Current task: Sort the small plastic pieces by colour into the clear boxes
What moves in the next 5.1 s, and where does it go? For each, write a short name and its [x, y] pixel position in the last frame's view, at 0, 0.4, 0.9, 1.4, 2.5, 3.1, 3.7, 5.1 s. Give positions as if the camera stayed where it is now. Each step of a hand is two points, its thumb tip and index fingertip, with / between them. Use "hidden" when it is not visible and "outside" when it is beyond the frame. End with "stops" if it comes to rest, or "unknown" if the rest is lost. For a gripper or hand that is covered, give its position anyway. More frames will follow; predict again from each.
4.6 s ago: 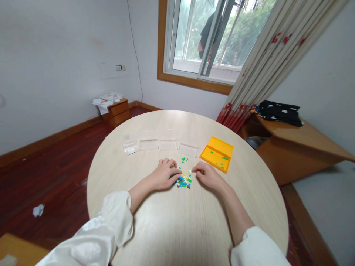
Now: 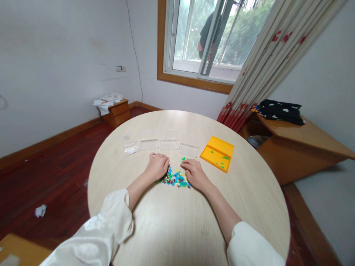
small white plastic pieces: [178, 163] [178, 163] [178, 163] hidden [167, 158] [164, 159] [163, 159] [138, 146]
left hand: [169, 160]/[169, 164] [176, 169]/[179, 164] [170, 164]/[171, 166] [173, 169]/[176, 163] [165, 160]/[169, 159] [163, 159]/[165, 162] [163, 159]/[164, 161] [140, 144]/[143, 146]
right hand: [187, 170]/[178, 166] [191, 166]/[182, 160] [190, 168]/[181, 160] [187, 168]/[179, 162] [188, 164]/[184, 165] [190, 165]/[186, 166] [195, 166]/[189, 166] [196, 165]/[190, 166]

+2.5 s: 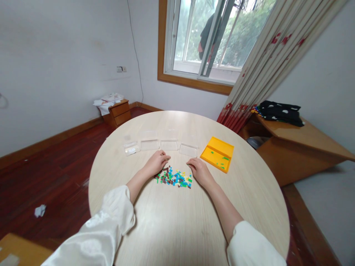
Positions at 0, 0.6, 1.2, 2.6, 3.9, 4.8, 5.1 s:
small white plastic pieces: [169, 158] [166, 159] [165, 160] [140, 146] [132, 150] stops
left hand: [167, 161]/[171, 160] [164, 160]/[166, 162] [164, 160]/[166, 162] [142, 145]/[144, 146] [158, 159]/[160, 161] [132, 145]/[133, 144] [150, 147]/[152, 147]
right hand: [190, 165]/[185, 166] [191, 166]/[187, 166] [196, 166]/[190, 166] [198, 166]/[192, 166] [226, 157]/[223, 151] [192, 172]/[185, 175] [191, 174]/[183, 177]

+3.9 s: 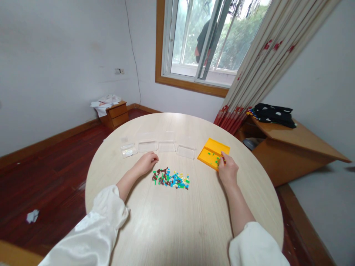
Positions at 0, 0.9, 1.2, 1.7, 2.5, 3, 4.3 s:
left hand: [156, 161]/[158, 163] [130, 147]/[131, 146] [148, 149]/[150, 149] [175, 173]/[178, 171] [172, 169]/[174, 169] [174, 170]/[177, 170] [159, 162]/[163, 164]
right hand: [221, 158]/[219, 152] [189, 173]/[183, 176] [188, 175]/[180, 178] [186, 176]/[178, 175] [185, 175]/[176, 172] [187, 171]/[178, 165] [188, 172]/[178, 169]

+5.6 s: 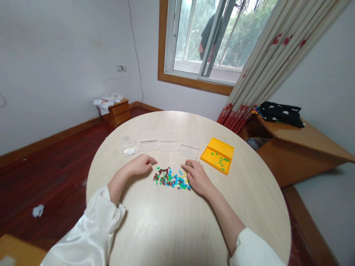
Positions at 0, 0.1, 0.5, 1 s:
left hand: [148, 166]/[157, 165] [148, 166]/[156, 167] [153, 164]/[161, 164] [154, 170]/[162, 174]

